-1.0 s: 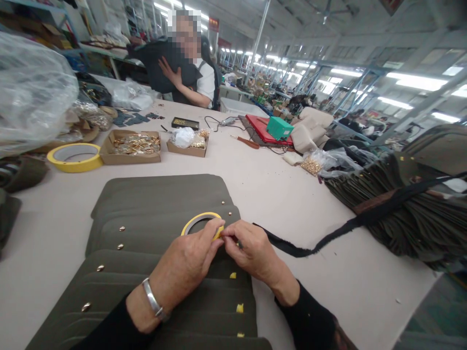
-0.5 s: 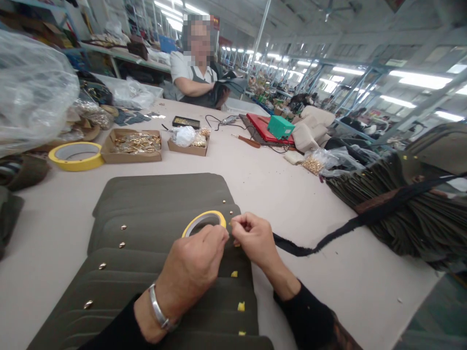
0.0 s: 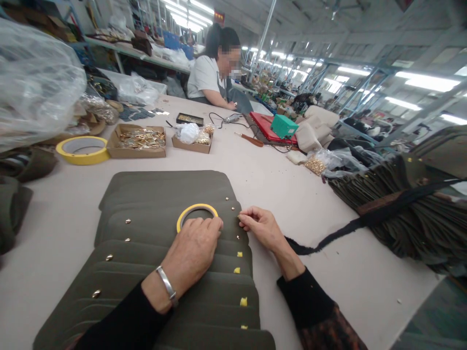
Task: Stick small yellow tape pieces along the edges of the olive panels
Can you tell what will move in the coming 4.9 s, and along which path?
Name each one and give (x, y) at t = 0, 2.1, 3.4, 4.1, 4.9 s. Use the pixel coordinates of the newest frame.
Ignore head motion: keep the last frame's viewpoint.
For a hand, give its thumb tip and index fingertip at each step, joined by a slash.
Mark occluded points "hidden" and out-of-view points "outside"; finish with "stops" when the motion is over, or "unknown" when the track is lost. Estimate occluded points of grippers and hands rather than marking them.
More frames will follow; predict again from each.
left hand: (217, 232)/(219, 236) (214, 227)/(225, 226) (225, 237)/(226, 241) (211, 235)/(216, 239) unknown
right hand: (240, 216)/(240, 217) (237, 230)/(229, 235) (223, 224)/(222, 228) (235, 213)/(231, 218) unknown

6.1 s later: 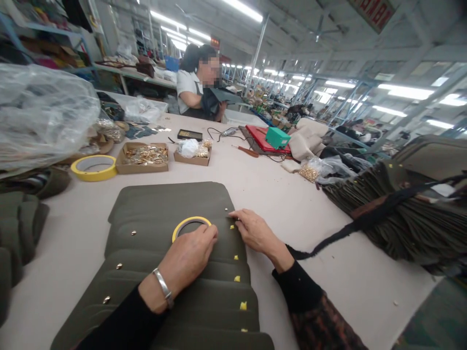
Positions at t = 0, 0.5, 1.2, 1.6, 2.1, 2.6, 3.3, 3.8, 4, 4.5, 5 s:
thin yellow tape roll: (192, 233) (198, 229) (209, 230) (200, 233) (204, 231) (201, 230) (196, 228) (203, 224) (206, 227) (211, 226) (206, 225)
left hand: (214, 238)/(214, 243) (216, 237)/(217, 239) (222, 240)/(227, 226) (219, 238)/(222, 242) (222, 239)/(224, 244) (216, 242)/(218, 247) (214, 236)/(216, 242) (219, 234)/(223, 233) (222, 233)/(228, 216) (222, 238)/(229, 228) (220, 234)/(222, 237)
right hand: (239, 222)/(228, 217) (237, 234)/(229, 230) (231, 236)/(226, 239) (231, 237)/(227, 241) (237, 226)/(238, 232) (236, 234)/(233, 238) (237, 235)/(230, 236) (235, 248)/(232, 255) (233, 231)/(226, 227) (231, 235)/(227, 239) (232, 221)/(231, 226)

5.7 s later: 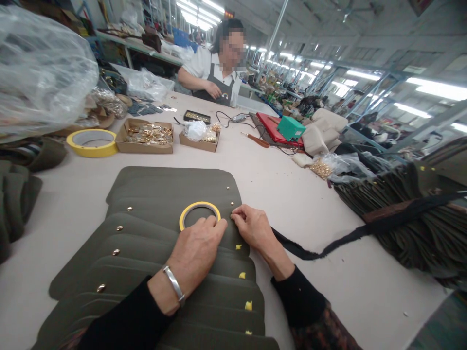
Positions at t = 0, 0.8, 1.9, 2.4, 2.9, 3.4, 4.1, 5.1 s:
left hand: (215, 232)/(219, 237) (218, 223)/(216, 229) (223, 224)/(224, 229) (221, 224)/(220, 227) (220, 228)/(222, 228) (221, 232)/(223, 233) stops
right hand: (235, 216)/(233, 214) (236, 223)/(232, 226) (234, 225)/(228, 229) (238, 210)/(235, 210) (238, 225)/(239, 225) (238, 235)/(235, 240) (237, 237)/(231, 239) (239, 236)/(235, 233)

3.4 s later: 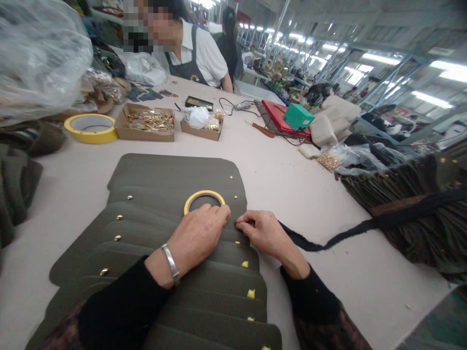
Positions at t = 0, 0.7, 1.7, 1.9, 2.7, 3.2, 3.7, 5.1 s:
thin yellow tape roll: (204, 206) (204, 207) (203, 207) (203, 207) (203, 206) (203, 207) (203, 207) (213, 201)
left hand: (223, 221)/(225, 223) (222, 221)/(225, 221) (221, 222)/(225, 222) (221, 222)/(224, 221) (221, 222)/(224, 221) (222, 221)/(224, 221) (222, 224)/(226, 222) (228, 217)/(234, 216)
right hand: (240, 225)/(237, 229) (239, 226)/(234, 228) (241, 226)/(237, 222) (241, 225)/(237, 224) (241, 227)/(237, 223) (241, 225)/(237, 223) (245, 230)/(239, 231) (241, 215)/(235, 220)

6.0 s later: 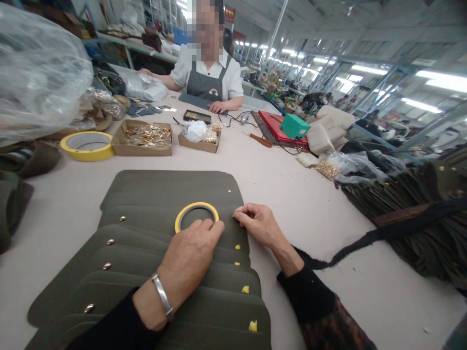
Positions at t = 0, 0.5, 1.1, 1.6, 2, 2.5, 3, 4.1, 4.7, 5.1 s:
thin yellow tape roll: (197, 220) (196, 221) (198, 225) (201, 218) (206, 217) (198, 217) (192, 207) (193, 212) (196, 215) (203, 216)
left hand: (213, 235)/(217, 239) (213, 235)/(217, 238) (213, 241)/(219, 243) (220, 227)/(229, 208) (222, 230)/(229, 211) (220, 226)/(217, 234) (208, 222)/(214, 218) (212, 227)/(216, 224) (218, 224)/(218, 226) (220, 227)/(230, 205)
right hand: (237, 214)/(235, 218) (240, 212)/(240, 202) (236, 214)/(233, 217) (241, 217)/(234, 215) (232, 224)/(226, 230) (232, 223)/(225, 225) (242, 209)/(238, 210) (241, 223)/(241, 215) (240, 222)/(235, 228) (238, 220)/(230, 219)

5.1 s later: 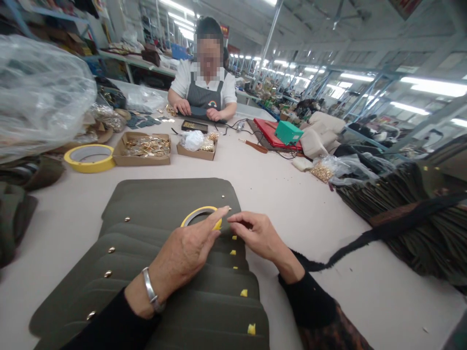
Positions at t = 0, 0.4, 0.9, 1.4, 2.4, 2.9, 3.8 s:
left hand: (217, 232)/(226, 211) (218, 234)/(224, 211) (216, 230)/(217, 235) (215, 233)/(213, 237) (212, 232)/(211, 236) (214, 228)/(216, 233) (216, 227)/(218, 231)
right hand: (235, 225)/(227, 225) (226, 230)/(219, 233) (230, 230)/(223, 232) (233, 208)/(232, 210) (233, 209)/(229, 211) (233, 220)/(229, 218) (235, 214)/(232, 212)

